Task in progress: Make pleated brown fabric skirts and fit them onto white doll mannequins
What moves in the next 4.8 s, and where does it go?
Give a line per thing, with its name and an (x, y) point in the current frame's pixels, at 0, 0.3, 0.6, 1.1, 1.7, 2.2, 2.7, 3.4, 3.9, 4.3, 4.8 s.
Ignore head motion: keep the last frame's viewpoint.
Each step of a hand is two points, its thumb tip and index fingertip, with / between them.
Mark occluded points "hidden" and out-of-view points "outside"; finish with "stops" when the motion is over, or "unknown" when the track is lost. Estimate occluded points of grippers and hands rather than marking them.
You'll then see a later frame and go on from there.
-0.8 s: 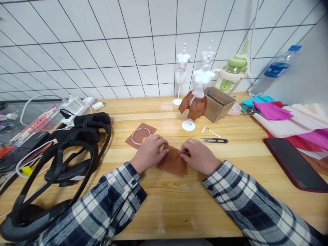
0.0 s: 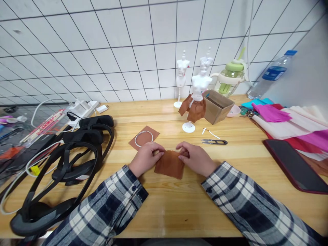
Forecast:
left hand: (163, 152)/(165, 151) (162, 153)/(165, 154) (163, 154)/(165, 155) (160, 154)/(167, 156) (163, 155)/(169, 154) (164, 154)/(169, 155) (164, 156)/(169, 157) (164, 163)/(168, 159) (158, 171)/(165, 154) (155, 151)/(160, 147) (144, 149)/(144, 148)
right hand: (182, 157)/(177, 151) (184, 156)/(179, 155) (184, 156)/(180, 155) (184, 154)/(180, 157) (182, 156)/(179, 155) (183, 155)/(177, 154) (183, 156)/(180, 158) (193, 157)/(183, 159) (193, 156)/(184, 158) (186, 156)/(178, 155) (184, 155)/(179, 153)

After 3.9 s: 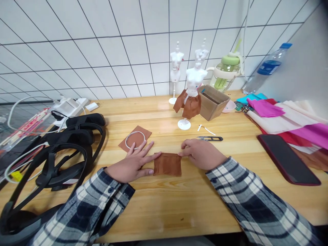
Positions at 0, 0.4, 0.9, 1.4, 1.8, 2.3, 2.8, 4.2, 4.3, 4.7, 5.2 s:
brown fabric piece: (168, 164) (162, 168) (162, 168) (165, 155) (167, 154) (165, 150) stops
thin white tape roll: (135, 139) (135, 139) (136, 140) (132, 142) (157, 150) (156, 155) (157, 153) (128, 143) stops
left hand: (152, 171)/(160, 154) (149, 150)/(154, 146) (137, 149)/(137, 148) (140, 142)/(140, 141) (161, 163)/(168, 157) (164, 166)/(165, 167) (162, 163)/(160, 169) (166, 161)/(165, 162) (165, 161)/(164, 164) (165, 161)/(165, 164) (167, 160)/(171, 156)
right hand: (188, 154)/(179, 157) (181, 155)/(173, 154) (179, 154)/(174, 151) (175, 160)/(174, 160) (169, 159)/(171, 151) (165, 164)/(169, 163) (168, 160)/(166, 160) (169, 160)/(169, 161) (169, 161)/(169, 161) (176, 150)/(173, 145) (172, 157)/(171, 158)

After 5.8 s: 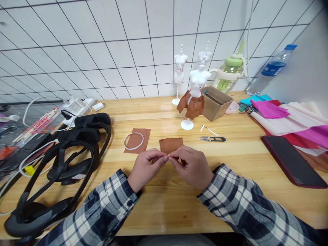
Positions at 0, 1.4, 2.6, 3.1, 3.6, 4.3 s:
brown fabric piece: (171, 146) (171, 146) (171, 146) (171, 146) (163, 130) (176, 158)
left hand: (168, 157)/(168, 160) (167, 158)/(169, 160) (166, 159)/(170, 160) (168, 160)/(171, 161) (166, 143)/(168, 139) (179, 169)/(175, 164)
right hand: (172, 158)/(169, 159) (174, 153)/(174, 155) (185, 143)/(183, 143) (172, 157)/(173, 158) (183, 139)/(179, 121) (184, 150)/(178, 128)

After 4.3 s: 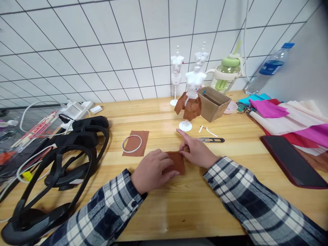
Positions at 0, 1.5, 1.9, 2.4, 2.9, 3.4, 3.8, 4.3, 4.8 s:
brown fabric piece: (174, 162) (163, 173) (162, 170) (162, 172) (162, 174) (162, 172) (165, 170) (167, 167) (166, 166)
left hand: (177, 172)/(173, 167) (171, 159)/(172, 160) (168, 155)/(169, 156) (169, 157)/(170, 158) (170, 160)/(172, 155) (169, 158)/(170, 159) (167, 156)/(168, 152) (161, 155)/(162, 156) (161, 154)/(165, 154)
right hand: (183, 152)/(176, 130) (173, 158)/(170, 159) (176, 156)/(168, 155) (173, 155)/(170, 150) (174, 157)/(173, 158) (174, 158)/(173, 158) (176, 156)/(175, 156) (178, 153)/(177, 154) (179, 154)/(174, 153)

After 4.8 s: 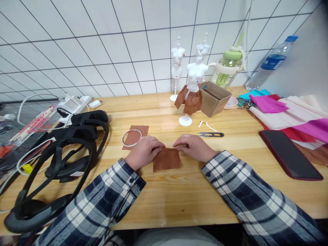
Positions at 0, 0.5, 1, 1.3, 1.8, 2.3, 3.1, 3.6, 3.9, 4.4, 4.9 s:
brown fabric piece: (166, 159) (165, 159) (165, 159) (165, 158) (168, 162) (170, 165) (167, 172) (165, 170) (169, 172) (171, 150) (167, 144)
left hand: (161, 148)/(165, 147) (160, 148)/(165, 150) (159, 153)/(166, 149) (156, 159)/(165, 148) (151, 143)/(155, 138) (159, 148)/(159, 148) (162, 163)/(156, 154) (161, 154)/(161, 155) (163, 159)/(163, 155) (159, 146)/(165, 142) (157, 155)/(163, 148)
right hand: (178, 147)/(174, 147) (179, 149)/(174, 148) (183, 151)/(174, 153) (184, 146)/(177, 147) (178, 146)/(178, 148) (176, 150)/(177, 152) (177, 157)/(179, 157) (175, 160)/(175, 159) (177, 158)/(171, 154) (180, 141)/(177, 142) (180, 145)/(178, 146)

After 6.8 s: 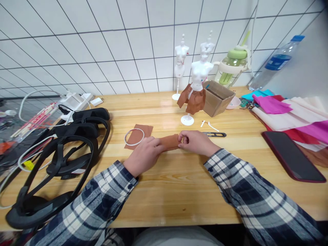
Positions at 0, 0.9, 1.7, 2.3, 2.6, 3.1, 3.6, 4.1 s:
brown fabric piece: (169, 143) (168, 143) (170, 156) (170, 154) (171, 154) (170, 153) (171, 154) (168, 152)
left hand: (161, 150)/(164, 149) (163, 151)/(166, 147) (165, 150)/(164, 137) (162, 147)/(163, 149) (162, 148)/(162, 149) (161, 147)/(164, 148) (160, 153)/(164, 152) (155, 142)/(156, 137)
right hand: (181, 145)/(181, 142) (181, 147)/(180, 148) (181, 147)/(180, 149) (179, 145)/(178, 144) (180, 146)/(179, 146) (183, 145)/(180, 146) (187, 147)/(181, 149) (188, 139)/(180, 135)

